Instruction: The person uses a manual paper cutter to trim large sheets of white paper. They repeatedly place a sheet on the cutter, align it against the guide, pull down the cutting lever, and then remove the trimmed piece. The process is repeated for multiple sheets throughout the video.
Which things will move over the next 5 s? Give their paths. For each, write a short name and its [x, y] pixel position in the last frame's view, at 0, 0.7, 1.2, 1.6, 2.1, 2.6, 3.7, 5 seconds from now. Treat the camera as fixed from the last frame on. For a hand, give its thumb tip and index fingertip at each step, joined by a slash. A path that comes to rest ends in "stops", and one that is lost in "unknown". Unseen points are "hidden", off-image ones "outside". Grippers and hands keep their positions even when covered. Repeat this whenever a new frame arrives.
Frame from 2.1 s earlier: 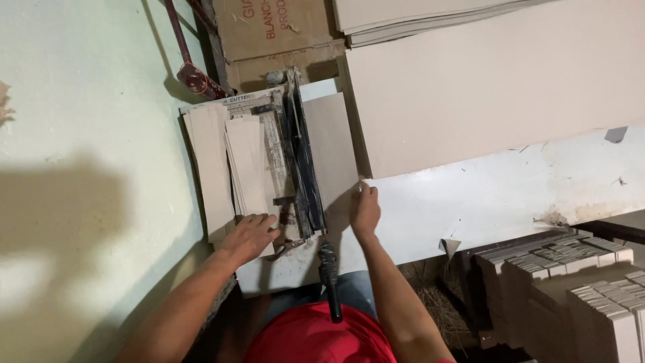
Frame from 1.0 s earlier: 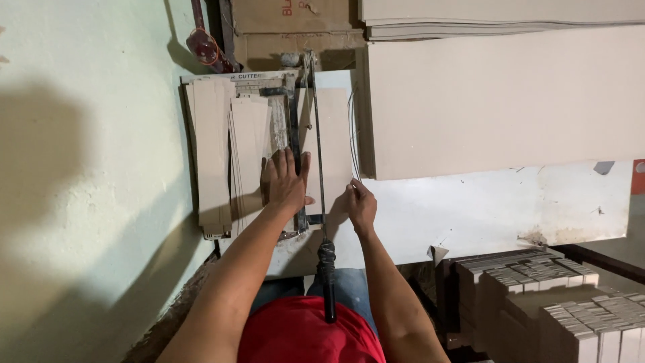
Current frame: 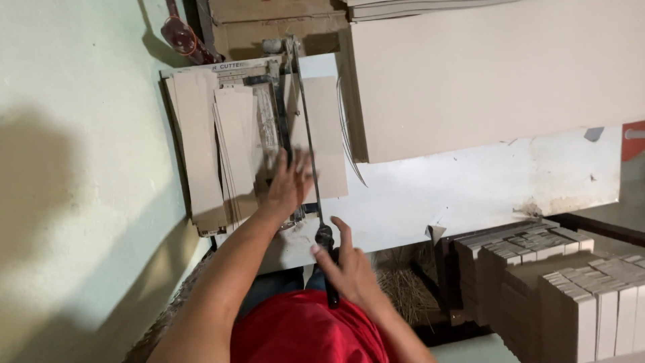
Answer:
small beige paper sheet: [324, 137] [326, 135] [326, 135] [330, 137] [334, 141] [307, 138] [320, 137] [302, 143]
narrow beige paper strip: [296, 136] [229, 150] [228, 151] [228, 151] [228, 151] [228, 151] [228, 151] hidden
narrow beige paper strip: hidden hidden hidden hidden hidden hidden [298, 139] [240, 148]
left hand: [314, 185]/[320, 169] [263, 212]/[265, 207] [274, 221]/[277, 209] [278, 223]/[283, 212] [286, 213]/[290, 203] [306, 192]/[299, 148] [293, 159]/[308, 153] [286, 187]/[289, 165]
right hand: [312, 250]/[328, 224] [321, 193]/[350, 167] [319, 191]/[348, 161] [330, 199]/[360, 167] [351, 180]/[352, 176] [323, 177]/[325, 173] [320, 245]/[330, 218] [321, 169]/[315, 164]

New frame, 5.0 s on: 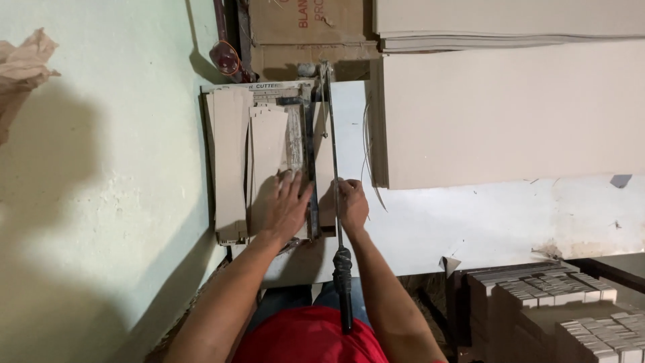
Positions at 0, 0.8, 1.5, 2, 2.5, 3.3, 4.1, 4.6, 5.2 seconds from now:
paper cutter lever with black handle: [337, 202] [337, 188] [338, 205] [337, 205] [337, 205] [337, 205] [337, 205] [337, 205] [335, 190]
small beige paper sheet: [326, 163] [325, 162] [329, 178] [286, 214] [270, 165] stops
large beige paper sheet: [519, 114] [519, 114] [519, 114] [519, 114] [519, 114] [542, 117] [525, 176] [503, 158] [473, 150]
left hand: [307, 205]/[312, 184] [317, 203]/[320, 163] [334, 214]/[336, 208] [281, 225]/[281, 226] [284, 200]/[271, 169] [414, 181]/[399, 178] [292, 219]/[291, 215] [326, 208]/[321, 173] [317, 205]/[319, 159]
right hand: [342, 190]/[336, 184] [326, 273]/[348, 246] [352, 288]/[357, 260] [396, 289]/[403, 275] [420, 252]/[422, 245] [455, 178]/[449, 189] [415, 242]/[416, 248] [378, 212]/[371, 220] [317, 279]/[345, 241]

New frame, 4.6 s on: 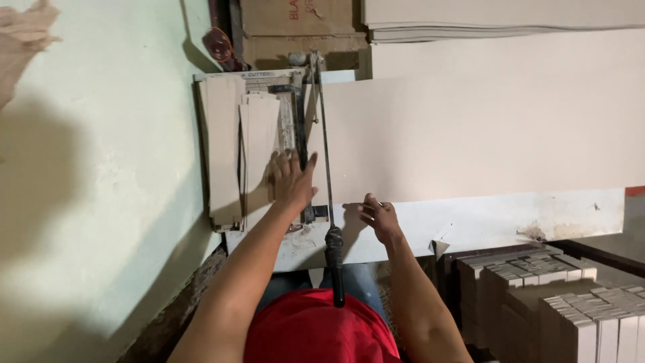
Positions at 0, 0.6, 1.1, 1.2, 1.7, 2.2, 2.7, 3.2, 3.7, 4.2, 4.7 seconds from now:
large beige paper sheet: [484, 133] [456, 125] [447, 129] [447, 129] [450, 134] [490, 135] [475, 140] [466, 130] [474, 128] [489, 149] [465, 139]
narrow beige paper strip: hidden hidden [317, 136] [318, 157] [247, 149] [255, 151] [256, 147] [256, 147] [256, 147] hidden hidden
narrow beige paper strip: hidden hidden hidden hidden hidden hidden hidden hidden [312, 140] [241, 158] [239, 149]
left hand: [318, 188]/[313, 154] [309, 187]/[311, 143] [311, 158]/[315, 156] [318, 178]/[324, 179] [280, 209]/[279, 215] [264, 183]/[262, 163] [316, 192]/[313, 154] [305, 193]/[310, 152] [312, 199]/[320, 183] [257, 211]/[259, 211] [319, 194]/[310, 152]
right hand: [368, 193]/[362, 202] [309, 254]/[337, 218] [332, 240]/[346, 213] [347, 201]/[345, 192] [330, 150]/[319, 156] [402, 192]/[402, 200] [376, 199]/[375, 202] [308, 259]/[335, 221] [329, 242]/[346, 222] [400, 208]/[399, 217] [369, 202]/[366, 207]

